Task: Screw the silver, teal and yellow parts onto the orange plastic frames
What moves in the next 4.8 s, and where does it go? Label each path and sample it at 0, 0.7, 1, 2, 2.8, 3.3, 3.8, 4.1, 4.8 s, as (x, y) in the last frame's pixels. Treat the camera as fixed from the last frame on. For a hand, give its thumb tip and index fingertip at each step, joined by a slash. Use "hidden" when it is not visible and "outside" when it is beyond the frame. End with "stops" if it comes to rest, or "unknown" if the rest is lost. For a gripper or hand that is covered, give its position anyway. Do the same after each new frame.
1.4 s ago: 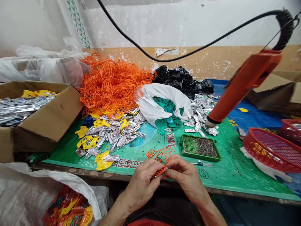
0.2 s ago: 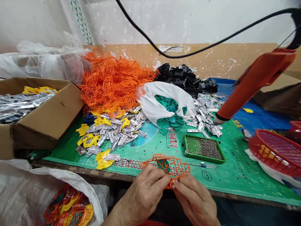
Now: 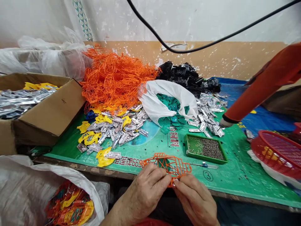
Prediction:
orange plastic frame with silver and teal parts: (166, 168) (166, 166) (170, 163) (168, 163) (167, 168) (165, 172) (164, 173) (156, 181) (158, 168)
orange electric screwdriver: (264, 83) (264, 83) (264, 83) (264, 83) (264, 83) (264, 83) (264, 83) (264, 83) (238, 85)
left hand: (166, 185)/(173, 180) (163, 179)/(170, 178) (157, 174)/(161, 175) (160, 174)/(165, 180) (162, 179)/(165, 182) (161, 184)/(162, 189) (163, 188)/(169, 196) (163, 170)/(168, 176) (168, 162)/(167, 168)
right hand: (177, 186)/(173, 185) (175, 180)/(170, 177) (179, 179)/(175, 174) (177, 179)/(172, 175) (176, 185)/(172, 181) (172, 186)/(170, 187) (170, 187)/(169, 188) (163, 165)/(163, 157) (215, 87)/(218, 84)

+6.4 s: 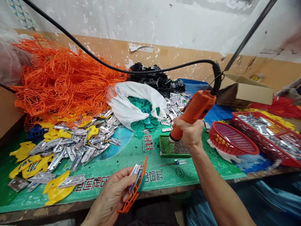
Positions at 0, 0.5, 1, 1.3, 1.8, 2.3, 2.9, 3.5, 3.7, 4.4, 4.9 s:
orange plastic frame with silver and teal parts: (135, 187) (135, 187) (140, 183) (141, 182) (141, 183) (141, 185) (140, 188) (137, 182) (137, 182) (138, 180) (139, 180)
orange electric screwdriver: (192, 116) (191, 117) (204, 108) hidden hidden hidden (179, 142) (220, 111) (205, 115) (198, 119) (197, 119)
left hand: (139, 175)/(141, 173) (139, 174)/(141, 175) (148, 174)/(149, 174) (150, 175)/(152, 173) (148, 177)/(151, 176) (148, 179)/(152, 178) (150, 179)/(151, 180) (142, 173)/(143, 172) (142, 172)/(140, 170) (139, 169)/(138, 171) (141, 170)/(139, 171)
right hand: (174, 119)/(179, 119) (172, 121)/(178, 119) (181, 114)/(186, 106) (176, 132)/(181, 109) (157, 142)/(159, 141) (155, 146)/(157, 149) (153, 150)/(157, 129) (179, 122)/(186, 120) (181, 119)/(185, 119) (178, 122)/(182, 122) (177, 122)/(181, 123)

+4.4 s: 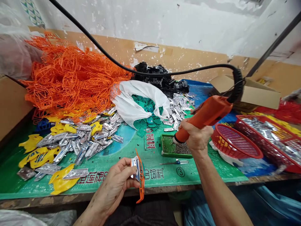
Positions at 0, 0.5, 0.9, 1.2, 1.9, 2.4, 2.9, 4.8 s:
orange plastic frame with silver and teal parts: (139, 176) (140, 176) (142, 174) (146, 174) (144, 180) (144, 181) (144, 181) (137, 171)
orange electric screwdriver: (202, 119) (201, 119) (206, 116) (218, 111) (185, 122) (179, 123) (178, 126) (199, 105)
left hand: (141, 166)/(139, 167) (142, 167)/(141, 167) (143, 169)/(142, 166) (147, 166)/(147, 165) (151, 164)/(149, 167) (152, 162)/(148, 169) (150, 164)/(149, 170) (131, 166)/(134, 156)
right hand: (181, 121)/(185, 122) (180, 122)/(184, 123) (183, 119)/(186, 120) (186, 122)/(193, 118) (153, 142)/(159, 144) (145, 143)/(152, 137) (144, 148)/(151, 147) (168, 124)/(202, 103)

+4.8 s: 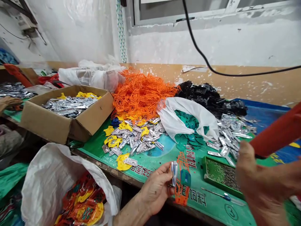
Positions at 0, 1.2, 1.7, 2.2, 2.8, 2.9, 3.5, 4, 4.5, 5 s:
orange plastic frame with silver and teal parts: (182, 179) (153, 169) (169, 169) (175, 171) (183, 171) (185, 172) (186, 180) stops
orange electric screwdriver: (275, 135) (293, 113) stops
left hand: (177, 172)/(179, 165) (142, 154)/(154, 159) (172, 173)/(173, 158) (176, 175)/(179, 171) (182, 182)/(188, 182) (182, 185)/(188, 184) (175, 192)/(188, 192) (174, 192)/(187, 194) (175, 192)/(187, 196) (176, 194)/(188, 195)
right hand: (223, 145)/(281, 133) (162, 170)/(161, 173) (176, 166)/(177, 170) (183, 169)/(181, 168) (191, 183)/(188, 177) (194, 187)/(191, 180) (200, 207)/(196, 199) (196, 205)/(195, 198) (200, 205)/(196, 195) (201, 208)/(199, 200)

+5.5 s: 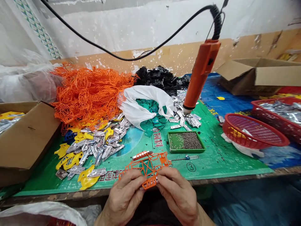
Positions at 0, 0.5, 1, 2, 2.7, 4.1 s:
left hand: (140, 185)/(149, 180) (141, 186)/(149, 183) (140, 186)/(145, 183) (139, 189)/(144, 188) (141, 188)/(148, 183) (141, 187)/(147, 189)
right hand: (161, 183)/(155, 180) (160, 185)/(154, 177) (165, 186)/(158, 177) (161, 186)/(155, 178) (162, 188)/(156, 181) (159, 187)/(151, 185)

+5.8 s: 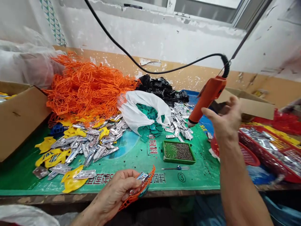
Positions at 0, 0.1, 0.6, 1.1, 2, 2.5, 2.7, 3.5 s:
orange plastic frame with silver and teal parts: (140, 187) (141, 186) (148, 175) (150, 175) (151, 176) (151, 176) (150, 178) (147, 179)
orange electric screwdriver: (206, 100) (205, 103) (195, 119) (193, 125) (192, 125) (201, 119) (193, 128) (187, 129)
left hand: (143, 181)/(139, 186) (145, 180)/(140, 184) (151, 172)/(147, 177) (154, 173)/(149, 178) (153, 177)/(150, 180) (155, 176)/(153, 178) (156, 177)/(154, 177) (153, 174)/(149, 174)
right hand: (201, 111)/(224, 97) (198, 102)/(205, 95) (176, 122)/(180, 121) (177, 128)/(180, 129) (175, 129)/(180, 129) (186, 126)/(190, 118) (185, 135)/(191, 121) (168, 142)/(168, 138)

